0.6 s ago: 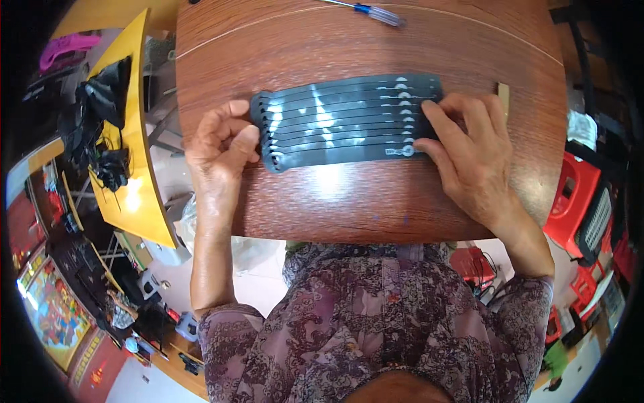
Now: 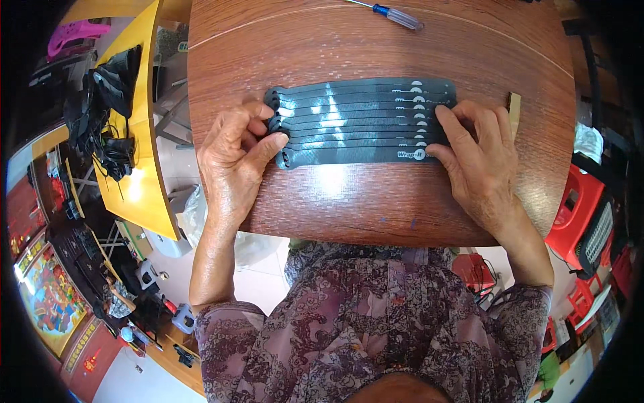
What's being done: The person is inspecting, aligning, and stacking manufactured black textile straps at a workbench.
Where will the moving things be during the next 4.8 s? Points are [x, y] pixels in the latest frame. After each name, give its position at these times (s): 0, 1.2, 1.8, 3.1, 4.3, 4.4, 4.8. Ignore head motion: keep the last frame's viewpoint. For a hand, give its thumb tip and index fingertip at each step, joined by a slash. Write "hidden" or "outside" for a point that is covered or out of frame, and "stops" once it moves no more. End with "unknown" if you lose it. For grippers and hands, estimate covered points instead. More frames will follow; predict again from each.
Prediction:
sheet of black straps with white logos: [359, 121] [359, 121] [361, 120] [364, 120] [457, 155] [458, 147] [460, 162]
left hand: [280, 139]/[268, 116] [270, 126]/[268, 118] [274, 107]/[274, 119] [258, 95]/[271, 98] [454, 208]/[460, 216] [452, 203]/[459, 208] [398, 122]/[419, 85]
right hand: [442, 150]/[445, 112] [437, 151]/[441, 111] [437, 146]/[442, 109] [444, 142]/[453, 112] [443, 127]/[437, 108] [436, 134]/[426, 107] [462, 147]/[457, 143]

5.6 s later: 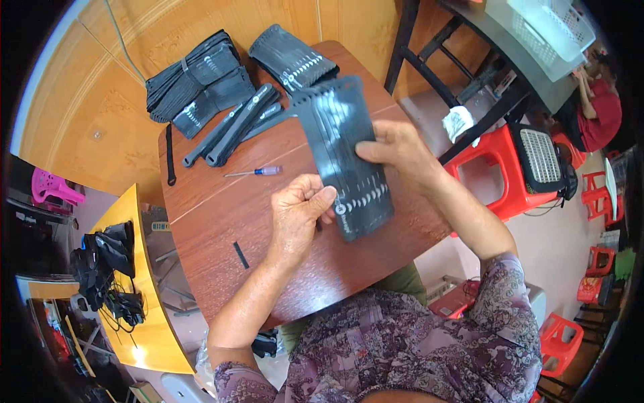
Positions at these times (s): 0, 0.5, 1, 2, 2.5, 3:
sheet of black straps with white logos: [344, 159] [307, 57] [308, 43] [294, 48] [308, 33] [327, 13]
untied stack of black strap sheets: [292, 58] [292, 58] [292, 58] [315, 74] [307, 60] [296, 65]
left hand: [332, 189]/[331, 190] [307, 83]/[305, 78] [299, 97]/[283, 75] [297, 80]/[285, 73] [306, 79]/[299, 65] [281, 50]/[275, 56]
right hand: [356, 156]/[344, 143] [326, 48]/[320, 41] [319, 27]/[315, 26] [298, 30]/[296, 31] outside outside

